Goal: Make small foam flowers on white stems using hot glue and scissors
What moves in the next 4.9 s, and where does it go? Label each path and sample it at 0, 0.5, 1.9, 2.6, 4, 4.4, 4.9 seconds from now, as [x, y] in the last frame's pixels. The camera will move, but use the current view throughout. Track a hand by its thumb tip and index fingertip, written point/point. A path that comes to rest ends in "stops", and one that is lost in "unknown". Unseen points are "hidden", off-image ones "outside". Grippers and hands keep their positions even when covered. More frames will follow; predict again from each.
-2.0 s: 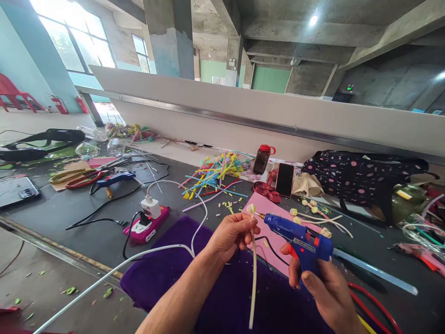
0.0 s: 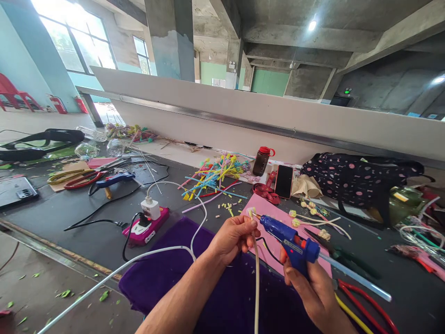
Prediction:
blue hot glue gun: [292, 240] [290, 240] [290, 222] [276, 232] [272, 235] stops
white stem with foam flower: [257, 266] [257, 266] [249, 258] [245, 263] [242, 256] [248, 257] [249, 258]
left hand: [259, 222]/[254, 230] [258, 222]/[255, 230] [255, 220]/[255, 225] [260, 227]/[256, 235] [251, 216]/[251, 229] [251, 216]/[251, 226] [255, 218]/[254, 227]
right hand: [292, 270]/[284, 261] [289, 272]/[282, 260] [295, 232]/[293, 237] [281, 242]/[282, 230] [264, 201]/[262, 203] [260, 217]/[261, 214] [256, 223]/[255, 222]

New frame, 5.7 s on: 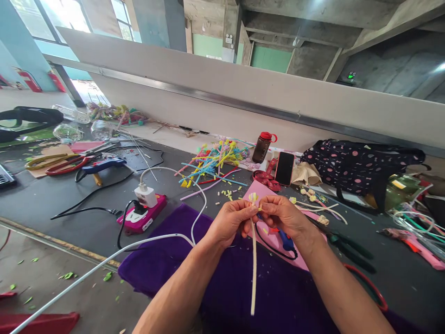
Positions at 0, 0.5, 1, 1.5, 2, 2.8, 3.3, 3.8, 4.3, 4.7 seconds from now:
white stem with foam flower: [254, 251] [254, 252] [253, 252] [247, 251] [235, 245] [236, 245] [235, 246] [234, 246] stops
small pale yellow foam petal: [259, 208] [259, 208] [260, 208] [258, 209] [267, 213] [265, 217] stops
left hand: [259, 207]/[256, 217] [258, 207]/[255, 216] [258, 207]/[254, 217] [257, 206]/[252, 218] [264, 220]/[260, 228] [263, 224]/[259, 233] [263, 225]/[258, 233] [260, 223]/[258, 231] stops
right hand: [261, 206]/[262, 212] [262, 204]/[259, 212] [264, 201]/[260, 203] [261, 211]/[259, 212] [273, 208]/[270, 211] [269, 215]/[266, 219] stops

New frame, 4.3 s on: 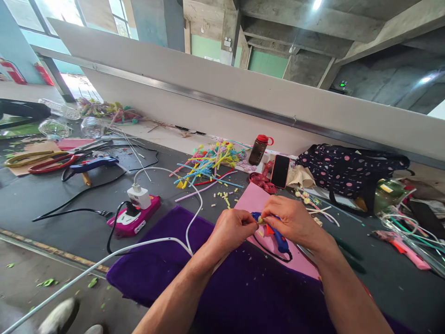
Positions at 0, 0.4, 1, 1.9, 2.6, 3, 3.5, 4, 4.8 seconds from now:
white stem with foam flower: [228, 252] [228, 252] [233, 243] [232, 244] [242, 251] [246, 255] [244, 254] [237, 254] [236, 254]
left hand: [253, 227]/[255, 233] [255, 226]/[255, 234] [259, 222]/[256, 230] [260, 224]/[256, 233] [260, 220]/[263, 230] [264, 226]/[261, 241] [260, 221]/[261, 234] [254, 215]/[253, 230] [253, 213]/[253, 226]
right hand: [266, 216]/[264, 222] [266, 217]/[264, 220] [273, 208]/[263, 207] [262, 227]/[254, 218] [284, 204]/[274, 194] [272, 237]/[262, 205] [270, 234]/[262, 196] [269, 220]/[262, 199] [263, 207]/[263, 215]

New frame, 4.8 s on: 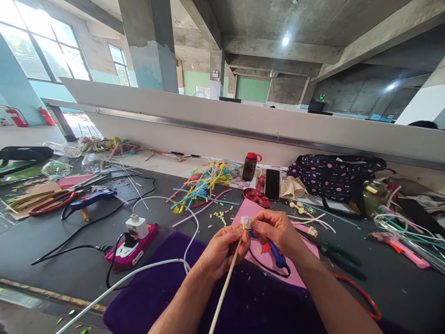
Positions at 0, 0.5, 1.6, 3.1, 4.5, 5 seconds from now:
white stem with foam flower: [230, 272] [228, 271] [241, 257] [233, 261] [229, 263] [229, 263]
left hand: [244, 230]/[245, 243] [241, 227]/[242, 239] [238, 221]/[238, 226] [245, 231]/[242, 239] [248, 234]/[244, 243] [249, 235]/[244, 243]
right hand: [251, 223]/[253, 231] [249, 228]/[246, 226] [238, 237]/[239, 244] [252, 230]/[247, 229] [255, 232]/[249, 234] [254, 233]/[248, 234]

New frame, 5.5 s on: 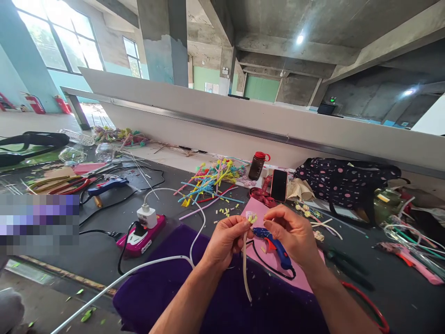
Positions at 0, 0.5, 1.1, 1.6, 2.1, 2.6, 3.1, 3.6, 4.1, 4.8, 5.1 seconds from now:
white stem with foam flower: [245, 257] [244, 257] [246, 257] [249, 254] [268, 264] [258, 257] [256, 248] [255, 259] [250, 264] stops
left hand: [250, 222]/[247, 230] [254, 225]/[251, 231] [251, 224]/[249, 230] [248, 221]/[248, 224] [248, 220]/[247, 224] [251, 223]/[247, 234] [250, 221]/[246, 227] [249, 220]/[247, 227] [254, 228]/[250, 233] [257, 231]/[253, 233] [257, 231]/[253, 234]
right hand: [267, 223]/[266, 223] [260, 224]/[261, 228] [267, 223]/[266, 228] [246, 236]/[246, 243] [257, 228]/[257, 239] [253, 228]/[253, 236] [252, 232]/[251, 236] [252, 229]/[253, 239] [273, 215]/[273, 224] [265, 227]/[263, 230] [265, 225]/[263, 231]

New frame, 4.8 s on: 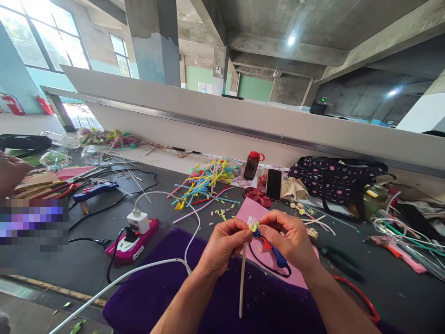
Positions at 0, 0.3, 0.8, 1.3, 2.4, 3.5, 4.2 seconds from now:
white stem with foam flower: [243, 267] [243, 267] [242, 266] [241, 263] [240, 266] [245, 259] [249, 260]
right hand: [259, 227]/[258, 231] [259, 226]/[258, 231] [258, 226]/[257, 231] [263, 222]/[258, 228] [254, 229]/[254, 212] [309, 244]/[305, 246] [349, 301]/[341, 272]

